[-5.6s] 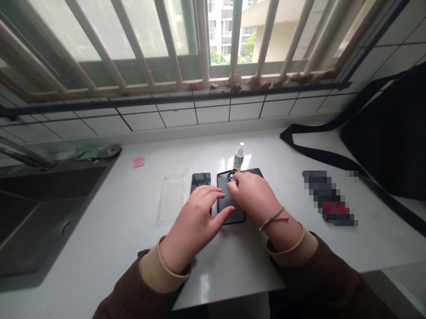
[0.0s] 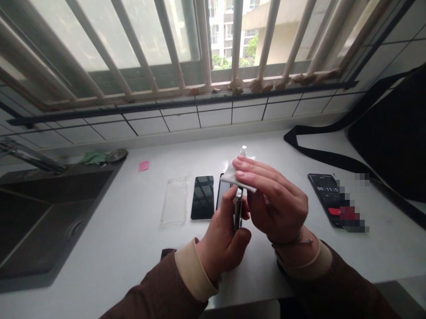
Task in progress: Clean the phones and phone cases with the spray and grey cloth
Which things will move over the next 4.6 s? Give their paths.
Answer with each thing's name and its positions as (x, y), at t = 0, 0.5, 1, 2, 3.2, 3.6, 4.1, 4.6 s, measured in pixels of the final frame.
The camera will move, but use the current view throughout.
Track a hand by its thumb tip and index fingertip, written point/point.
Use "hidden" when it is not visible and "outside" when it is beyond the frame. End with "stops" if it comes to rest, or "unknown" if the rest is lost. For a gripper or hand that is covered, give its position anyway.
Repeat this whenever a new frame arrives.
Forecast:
grey cleaning cloth: (235, 175) (239, 179) (234, 176) (239, 179) (225, 175) (240, 166) (243, 163) (216, 177)
black smartphone: (238, 207) (241, 224) (244, 243) (247, 212) (240, 199) (239, 196) (242, 205) (229, 203)
right hand: (249, 192)/(238, 178) (257, 187)/(248, 170) (248, 171)/(237, 166) (256, 192)/(242, 178) (235, 179)/(218, 173) (244, 168)/(233, 165) (248, 166)/(236, 160) (227, 184)/(211, 179)

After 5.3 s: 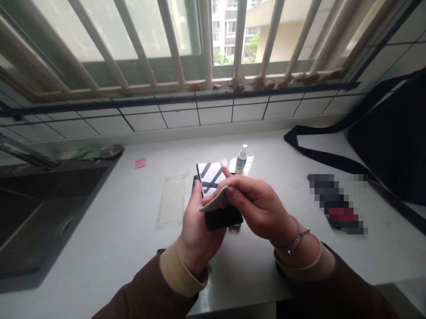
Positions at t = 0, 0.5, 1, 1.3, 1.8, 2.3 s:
grey cleaning cloth: (217, 200) (221, 175) (212, 210) (231, 177) (217, 183) (221, 220)
black smartphone: (218, 195) (232, 209) (212, 193) (221, 196) (229, 203) (213, 196)
left hand: (200, 180)/(226, 172) (216, 184)/(236, 176) (195, 181)/(220, 174) (202, 180)/(225, 173) (209, 181)/(229, 172) (201, 179)/(224, 173)
right hand: (227, 190)/(215, 195) (228, 178)/(216, 174) (219, 209)/(206, 216) (242, 168)/(229, 171) (225, 187)/(211, 184) (222, 210)/(217, 223)

